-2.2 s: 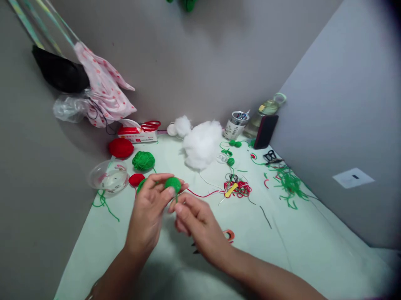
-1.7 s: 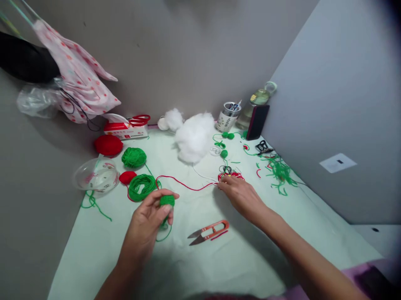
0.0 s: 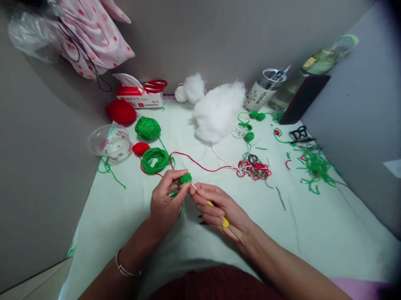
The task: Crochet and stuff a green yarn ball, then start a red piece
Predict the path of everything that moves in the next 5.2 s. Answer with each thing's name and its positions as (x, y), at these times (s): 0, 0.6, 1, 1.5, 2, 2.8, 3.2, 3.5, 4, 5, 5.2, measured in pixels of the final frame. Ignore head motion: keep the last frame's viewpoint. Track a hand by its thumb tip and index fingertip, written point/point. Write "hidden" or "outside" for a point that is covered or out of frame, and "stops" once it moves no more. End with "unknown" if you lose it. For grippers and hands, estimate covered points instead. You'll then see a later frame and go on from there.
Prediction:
small green crocheted ball: (185, 178) (191, 183) (189, 179) (192, 187) (194, 184) (186, 183) (188, 183) (192, 187) (174, 171) (186, 183) (184, 180)
yellow-handled crochet hook: (218, 214) (218, 224) (217, 232) (207, 198) (209, 191) (215, 219) (215, 216) (193, 196) (212, 241) hidden hidden
left hand: (189, 183)/(187, 173) (195, 185)/(195, 179) (191, 179)/(192, 174) (195, 185)/(192, 182) (198, 184)/(201, 177) (192, 184)/(189, 178) (193, 185)/(193, 178) (194, 187)/(195, 185) (177, 172)/(174, 167) (192, 182)/(187, 177) (190, 181)/(188, 175)
right hand: (195, 188)/(193, 193) (197, 189)/(198, 202) (190, 212)/(188, 225) (193, 193)/(188, 179) (194, 186)/(192, 179) (193, 193)/(185, 206) (196, 191)/(192, 204) (193, 206)/(191, 213) (192, 214)/(184, 227) (192, 200)/(188, 206) (209, 184)/(204, 179)

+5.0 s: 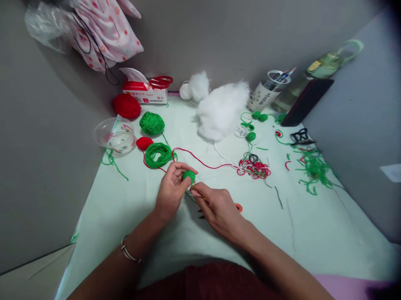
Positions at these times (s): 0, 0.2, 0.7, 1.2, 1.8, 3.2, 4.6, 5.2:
yellow-handled crochet hook: hidden hidden (221, 212) (221, 206) (207, 183) (196, 185) (231, 167) (231, 167)
left hand: (195, 176)/(190, 171) (192, 175)/(191, 169) (193, 179)/(196, 169) (195, 179)/(198, 170) (199, 180)/(198, 176) (194, 181)/(194, 180) (194, 176)/(192, 170) (189, 183)/(190, 175)
right hand: (194, 194)/(190, 199) (211, 178)/(206, 173) (197, 186)/(190, 199) (199, 183)/(194, 196) (206, 189)/(200, 205) (195, 187)/(196, 202) (205, 179)/(205, 190) (193, 190)/(194, 201)

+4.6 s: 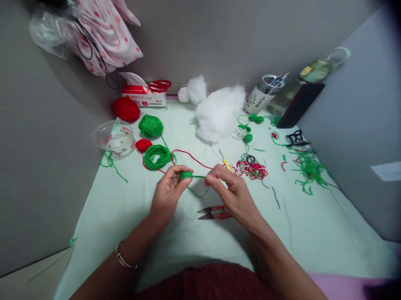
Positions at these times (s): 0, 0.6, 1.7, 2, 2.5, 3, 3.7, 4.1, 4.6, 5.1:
small green crocheted ball: (186, 176) (183, 182) (184, 181) (189, 178) (188, 178) (182, 174) (191, 186) (198, 188) stops
small tuft of white stuffing: hidden hidden hidden hidden hidden hidden hidden hidden (202, 129) (171, 133)
left hand: (192, 177)/(190, 171) (188, 184)/(188, 177) (191, 184)/(188, 177) (193, 182)/(188, 174) (192, 180)/(191, 172) (186, 177)/(180, 168) (193, 189)/(201, 182) (199, 163)/(201, 156) (207, 129)/(204, 123) (171, 121)/(176, 130)
right hand: (203, 180)/(203, 191) (191, 191)/(192, 202) (192, 193)/(191, 202) (190, 185)/(198, 198) (192, 185)/(194, 199) (192, 187)/(189, 190) (213, 146)/(207, 144) (211, 129)/(207, 132) (203, 134)/(200, 127) (201, 129)/(200, 120)

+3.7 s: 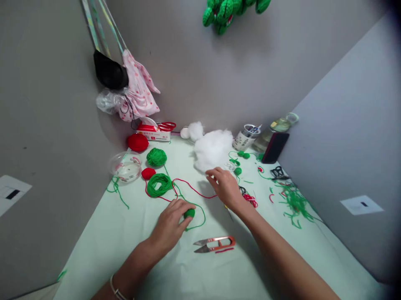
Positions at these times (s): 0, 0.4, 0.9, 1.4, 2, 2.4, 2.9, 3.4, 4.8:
small green crocheted ball: (189, 213) (195, 215) (195, 215) (195, 215) (191, 211) (190, 196) (192, 197) (198, 201) (193, 199)
small tuft of white stuffing: hidden hidden (199, 162) (176, 166) (174, 198) (182, 202) (192, 204) (184, 201) (187, 206)
left hand: (191, 217)/(198, 210) (196, 191)/(198, 185) (203, 162)/(201, 157) (178, 158)/(180, 164) (176, 188)/(182, 192) (195, 202)/(195, 198) (194, 201)/(197, 195) (182, 193)/(191, 191) (194, 206)/(188, 197)
right hand: (209, 177)/(204, 175) (206, 162)/(204, 164) (200, 166)/(197, 159) (199, 161)/(198, 154) (192, 219)/(187, 209) (196, 208)/(191, 192) (207, 198)/(207, 202) (200, 199)/(202, 203) (195, 205)/(199, 217)

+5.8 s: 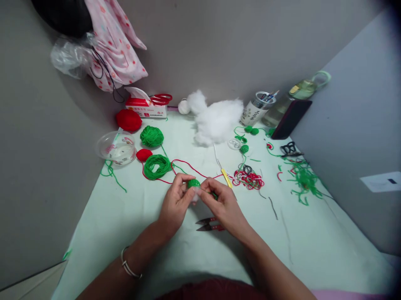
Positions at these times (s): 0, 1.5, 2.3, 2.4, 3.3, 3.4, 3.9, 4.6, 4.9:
small tuft of white stuffing: (195, 197) (191, 196) (191, 198) (192, 198) (200, 190) (199, 190) (195, 191) (195, 191) hidden
left hand: (200, 187)/(195, 181) (194, 189)/(188, 186) (193, 190)/(189, 187) (194, 189)/(191, 187) (202, 188)/(195, 184) stops
right hand: (197, 189)/(204, 198) (193, 198)/(200, 204) (193, 197)/(202, 204) (194, 195)/(203, 202) (200, 187)/(209, 195) (199, 187)/(206, 196) (196, 194)/(204, 202) (195, 187)/(203, 197) (198, 190)/(204, 199)

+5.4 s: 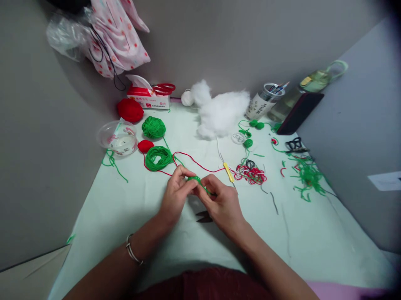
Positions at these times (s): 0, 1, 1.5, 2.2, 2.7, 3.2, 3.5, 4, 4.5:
right hand: (197, 187)/(203, 194) (206, 184)/(212, 193) (197, 184)/(200, 194) (198, 186)/(202, 199) (201, 182)/(205, 194) (198, 186)/(201, 198) (195, 190)/(201, 202) (198, 179)/(203, 198) (190, 195)/(193, 206)

